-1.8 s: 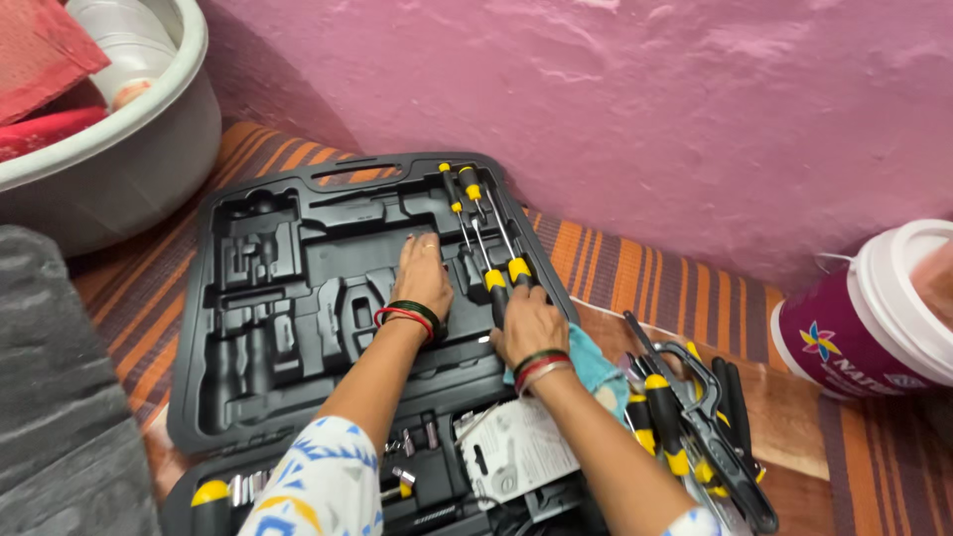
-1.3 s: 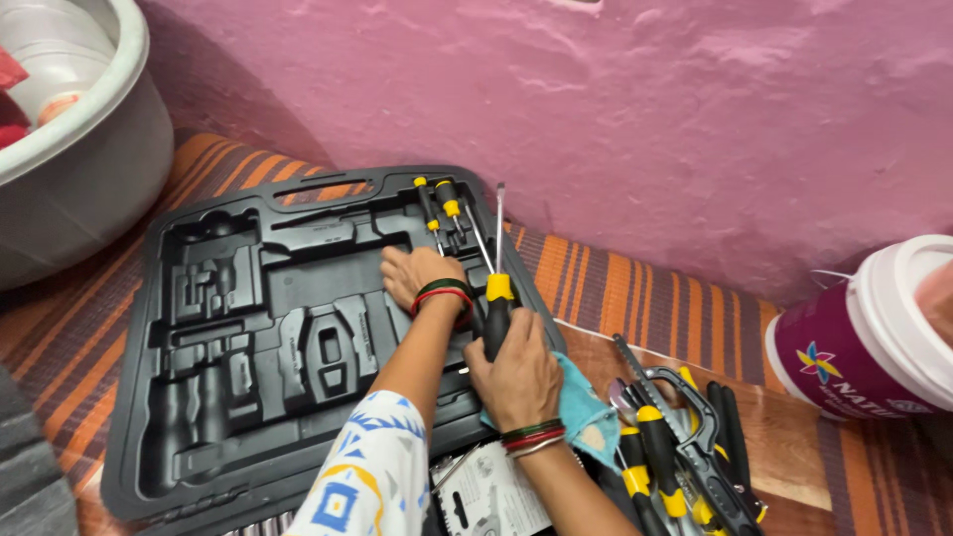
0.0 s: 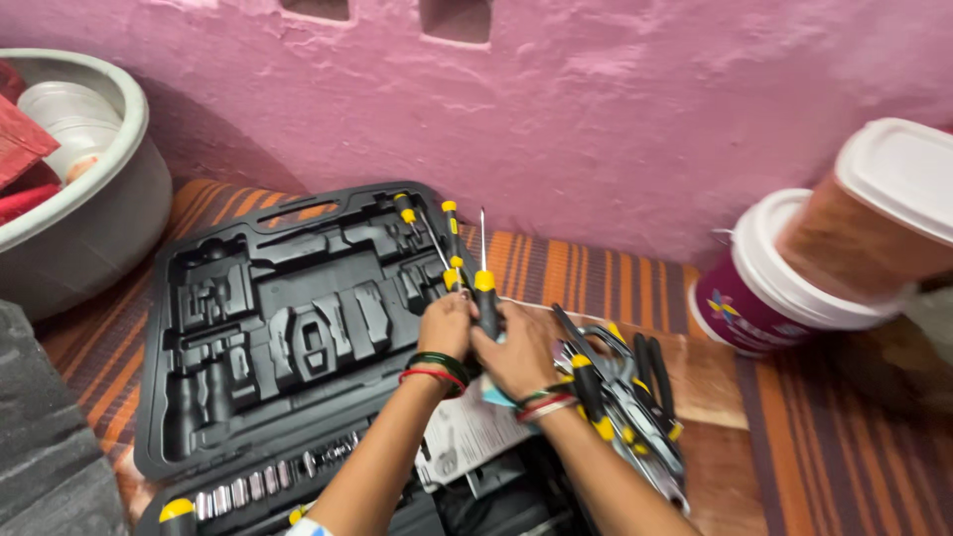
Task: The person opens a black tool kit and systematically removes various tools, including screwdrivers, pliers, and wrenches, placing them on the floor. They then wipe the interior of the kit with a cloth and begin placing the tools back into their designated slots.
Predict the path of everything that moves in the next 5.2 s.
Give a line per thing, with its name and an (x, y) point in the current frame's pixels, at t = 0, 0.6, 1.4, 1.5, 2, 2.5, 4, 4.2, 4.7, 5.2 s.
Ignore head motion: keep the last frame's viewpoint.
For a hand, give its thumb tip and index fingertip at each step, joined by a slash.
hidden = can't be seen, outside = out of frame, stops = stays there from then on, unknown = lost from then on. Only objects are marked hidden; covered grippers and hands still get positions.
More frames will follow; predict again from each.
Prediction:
blue polka-dot cloth: (497, 393) (727, 525) (563, 374) (548, 348) (528, 327) (519, 325) (528, 331) (568, 377) (749, 532) outside
large black-and-yellow screwdriver: (484, 281) (690, 411) (715, 425) stops
large black-and-yellow screwdriver: (451, 278) (464, 275) (464, 275) (461, 277) (459, 276) (458, 276) (471, 270) (517, 280) (684, 396) (689, 424)
small black-and-yellow screwdriver: (454, 238) (598, 383) hidden hidden hidden hidden hidden hidden hidden hidden
small black-and-yellow screwdriver: hidden (458, 336) (458, 336) (458, 336) (458, 336) (458, 336) hidden (460, 320) (562, 362) (570, 384)
left hand: (463, 297)/(474, 318) (644, 442)/(646, 456) (400, 351)/(400, 337) (381, 342)/(376, 314) (378, 325)/(362, 294) (377, 321)/(361, 292) (460, 345)/(443, 330) (454, 327)/(447, 325) (550, 338)/(544, 345) (615, 411)/(618, 424)
right hand: (472, 328)/(488, 314) (705, 474)/(722, 460) (475, 339)/(479, 324) (461, 326)/(473, 300) (467, 314)/(472, 277) (455, 318)/(456, 285) (478, 302)/(501, 298) (524, 332)/(547, 312) (708, 465)/(727, 433) (714, 495)/(725, 460)

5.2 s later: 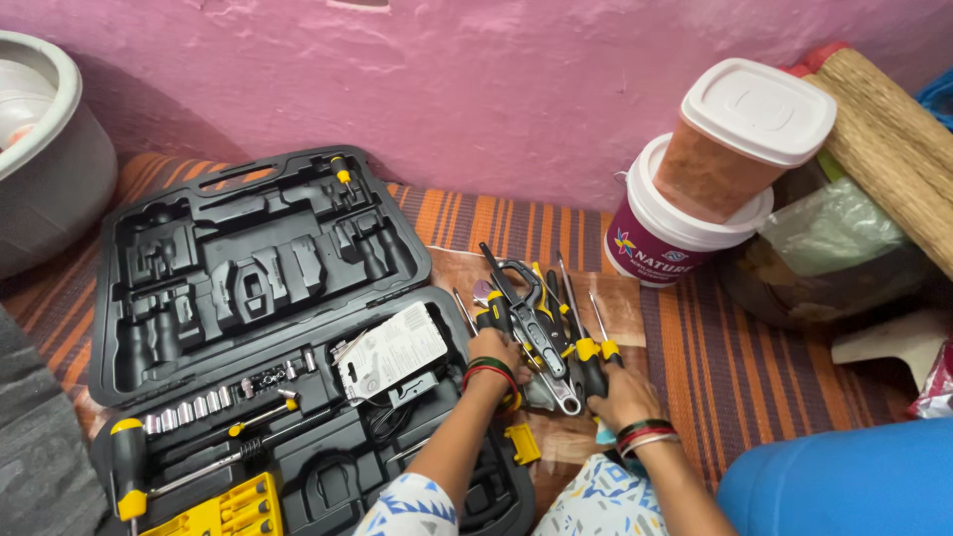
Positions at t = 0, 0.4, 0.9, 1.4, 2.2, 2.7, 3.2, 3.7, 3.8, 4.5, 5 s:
blue polka-dot cloth: (609, 439) (505, 357) (417, 252) (413, 230) (412, 212) (399, 225) (515, 316) (614, 405) (584, 394) (403, 413) (397, 385)
stubby black-and-yellow screwdriver: (341, 171) (341, 171) (341, 171) (349, 179) (352, 179) (362, 180) (501, 232) (562, 307) (561, 318) stops
left hand: (519, 340)/(523, 351) (416, 287)/(421, 290) (297, 271)/(280, 242) (298, 270)/(283, 243) (297, 269)/(283, 244) (296, 269)/(281, 243) (295, 295)/(284, 272) (232, 416)/(248, 390) (218, 450)/(242, 420) (242, 421)/(254, 388) (207, 441)/(225, 403)
right hand: (595, 399)/(608, 372) (489, 298)/(494, 291) (350, 219)/(355, 217) (351, 202)/(357, 199) (348, 205)/(362, 198) (360, 187)/(368, 197) (502, 257)/(512, 266) (530, 353)/(551, 339) (497, 352)/(508, 342) (355, 332)/(377, 328) (370, 336)/(389, 334)

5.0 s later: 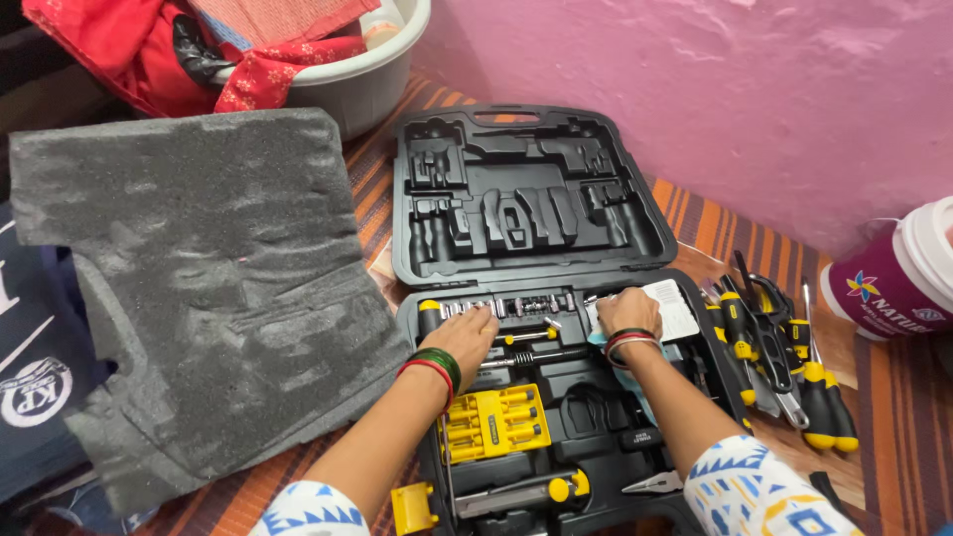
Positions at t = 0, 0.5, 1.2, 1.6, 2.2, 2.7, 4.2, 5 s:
blue polka-dot cloth: (614, 354) (686, 407) (741, 455) (742, 463) (764, 474) (716, 446) (754, 486) (751, 475)
yellow tape measure on a card pack: (664, 311) (664, 311) (664, 311) (664, 311) (664, 311) (664, 311) (738, 377) (825, 389)
metal hex key: (594, 299) (653, 346) (761, 398) (744, 410) (757, 421) hidden hidden hidden
left hand: (472, 348)/(489, 320) (507, 386)/(531, 357) (599, 389)/(617, 371) (588, 391)/(607, 371) (575, 390)/(591, 373) (533, 390)/(542, 372) (687, 374)/(677, 359) (500, 337)/(505, 324)
right hand: (602, 302)/(614, 305) (668, 327)/(658, 337) (771, 401)/(764, 381) (767, 410)/(763, 406) (782, 416)/(779, 410) (709, 381)/(717, 367) (769, 414)/(751, 387) (759, 399)/(764, 384)

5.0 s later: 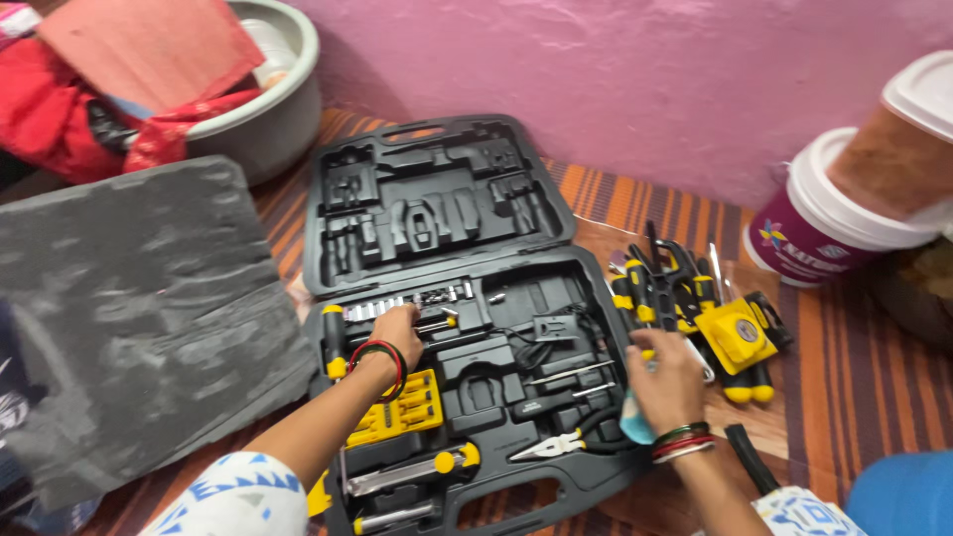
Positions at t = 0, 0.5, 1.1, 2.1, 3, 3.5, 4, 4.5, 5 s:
blue polka-dot cloth: (636, 421) (591, 337) (549, 326) (536, 317) (532, 313) (532, 313) (537, 318) (538, 319) (515, 331)
long black-and-yellow screwdriver: (337, 363) (337, 363) (327, 369) (318, 366) (299, 378) (289, 385) stops
handful of chrome sockets: (363, 311) (363, 311) (363, 311) (363, 311) (363, 311) (363, 311) (354, 311) (352, 315) (374, 334)
left hand: (408, 330)/(416, 318) (356, 335)/(371, 314) (343, 327)/(347, 302) (346, 314)/(347, 299) (346, 317)/(348, 308) (357, 309)/(353, 307) (366, 328)/(346, 305) (358, 326)/(343, 306) (385, 317)/(390, 322)
right hand: (635, 348)/(640, 333) (506, 303)/(494, 296) (471, 285)/(460, 273) (449, 297)/(443, 283) (443, 295)/(444, 287) (442, 294)/(449, 292) (449, 292)/(464, 292) (448, 292)/(463, 293) (436, 278)/(453, 290)

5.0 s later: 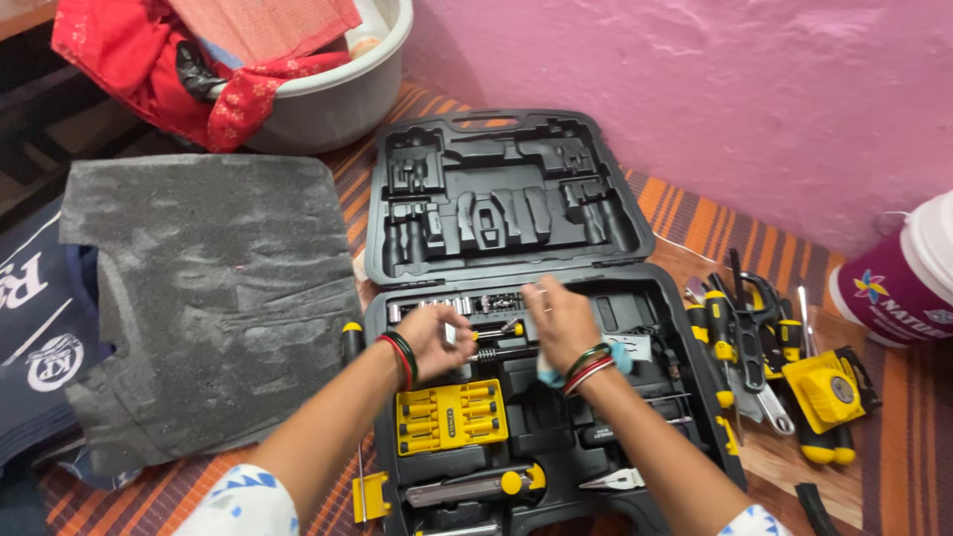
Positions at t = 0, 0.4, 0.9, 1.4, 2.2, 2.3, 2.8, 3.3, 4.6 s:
blue polka-dot cloth: (608, 359) (604, 433) (698, 453) (686, 439) (519, 361) (508, 352) (513, 349) (513, 342) (588, 388)
handful of chrome sockets: (451, 337) (533, 361) (613, 394) (508, 366) hidden hidden hidden hidden hidden
handful of small chrome sockets: hidden hidden hidden (493, 301) (493, 301) (493, 301) (498, 298) (516, 300) (583, 315)
left hand: (456, 316)/(461, 323) (542, 339)/(549, 346) (626, 367)/(623, 382) (514, 327)/(515, 352) (442, 293)/(442, 302) (426, 305)/(426, 306) (432, 302)/(438, 320) (441, 308)/(439, 309) (548, 310)/(562, 282)
right hand: (527, 287)/(540, 302) (582, 335)/(584, 338) (738, 401)/(726, 406) (683, 440)/(695, 429) (525, 327)/(521, 302) (509, 321)/(509, 294) (512, 328)/(495, 309) (520, 306)/(523, 303) (617, 334)/(616, 306)

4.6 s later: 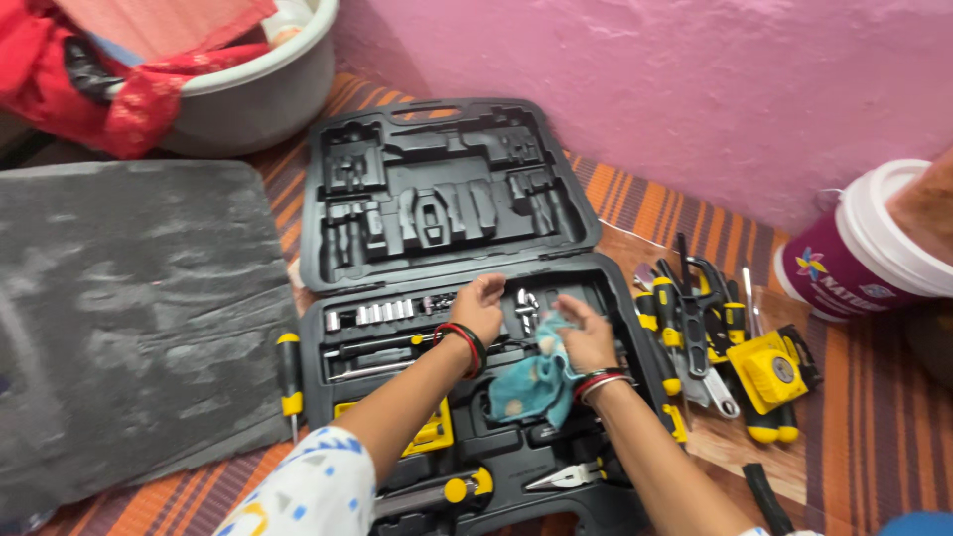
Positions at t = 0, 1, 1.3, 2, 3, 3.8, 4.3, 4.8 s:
blue polka-dot cloth: (533, 383) (486, 335) (489, 312) (487, 311) (495, 309) (489, 317) (496, 326) (565, 337)
handful of small chrome sockets: (527, 310) (508, 299) stops
left hand: (491, 307)/(504, 277) (390, 328)/(374, 297) (391, 326)/(381, 295) (380, 313)/(376, 276) (395, 337)/(383, 280) (400, 333)/(380, 284) (406, 324)/(378, 295) (394, 306)/(385, 292)
right hand: (558, 327)/(557, 299) (381, 320)/(391, 294) (382, 316)/(391, 292) (384, 317)/(395, 293) (390, 322)/(396, 292) (386, 315)/(395, 289) (415, 279)/(440, 282) (492, 275)/(502, 274)

